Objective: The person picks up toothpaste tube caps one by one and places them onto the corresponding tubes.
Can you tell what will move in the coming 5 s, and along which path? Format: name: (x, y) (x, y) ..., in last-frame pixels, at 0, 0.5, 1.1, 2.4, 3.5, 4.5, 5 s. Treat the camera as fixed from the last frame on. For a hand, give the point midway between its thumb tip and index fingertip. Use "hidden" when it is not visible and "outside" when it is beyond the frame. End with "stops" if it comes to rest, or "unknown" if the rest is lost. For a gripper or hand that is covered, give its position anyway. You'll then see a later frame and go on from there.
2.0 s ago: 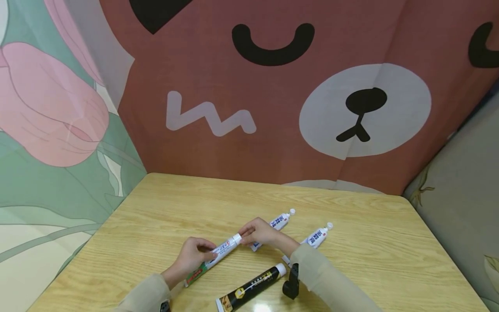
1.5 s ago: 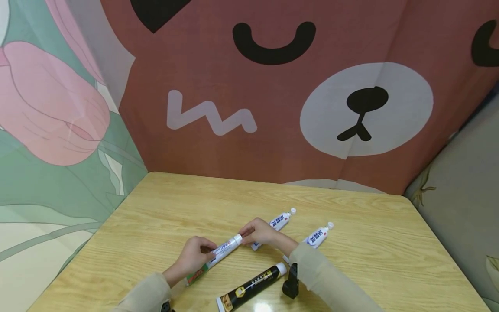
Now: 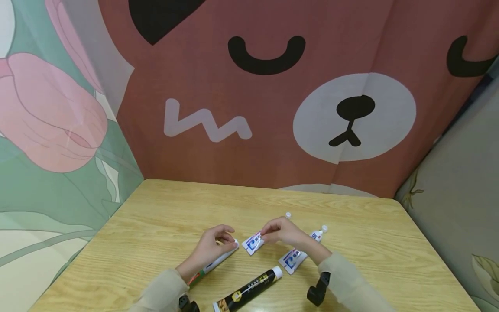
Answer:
white and blue toothpaste tube: (258, 240) (258, 240) (258, 240) (258, 240) (269, 224) (264, 219) (265, 220)
left hand: (238, 239) (246, 234) (256, 224) (266, 215) (272, 230) (268, 225) (272, 222)
right hand: (263, 238) (272, 232) (285, 222) (293, 213) (289, 216) (290, 215) (295, 210)

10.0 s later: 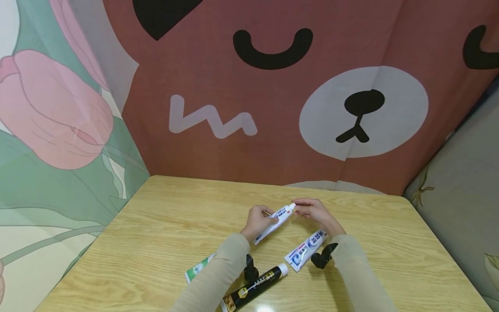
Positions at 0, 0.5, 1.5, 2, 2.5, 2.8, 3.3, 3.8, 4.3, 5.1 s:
left hand: (279, 218) (280, 218) (280, 220) (279, 224) (279, 227) (279, 227) (277, 223) (283, 222) (293, 226) (308, 231)
right hand: (297, 204) (297, 203) (295, 206) (295, 207) (295, 210) (294, 211) (296, 208) (303, 205) (312, 208) (331, 213)

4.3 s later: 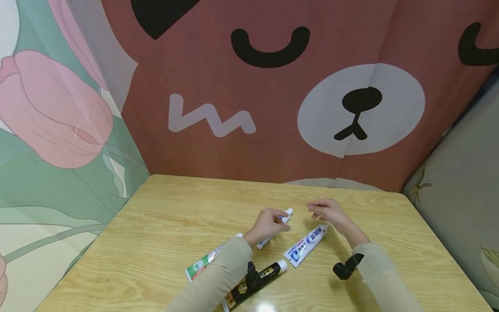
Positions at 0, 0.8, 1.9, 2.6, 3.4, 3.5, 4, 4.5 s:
white and blue toothpaste tube: (306, 245) (306, 245) (306, 245) (307, 244) (307, 245) (308, 244) (306, 240) (310, 235)
small white toothpaste cap: hidden (330, 223) (330, 223) (329, 222) (331, 220) (331, 220) (335, 216) (336, 214)
left hand: (292, 223) (307, 228) (309, 234) (311, 243) (306, 245) (305, 245) (306, 239) (311, 231)
right hand: (310, 205) (330, 210) (333, 221) (329, 223) (331, 221) (332, 220) (336, 217) (338, 213)

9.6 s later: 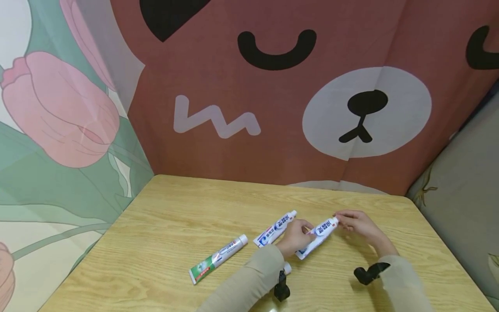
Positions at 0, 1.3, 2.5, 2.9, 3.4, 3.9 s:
left hand: (318, 234) (317, 236) (317, 233) (316, 234) (315, 237) (309, 241)

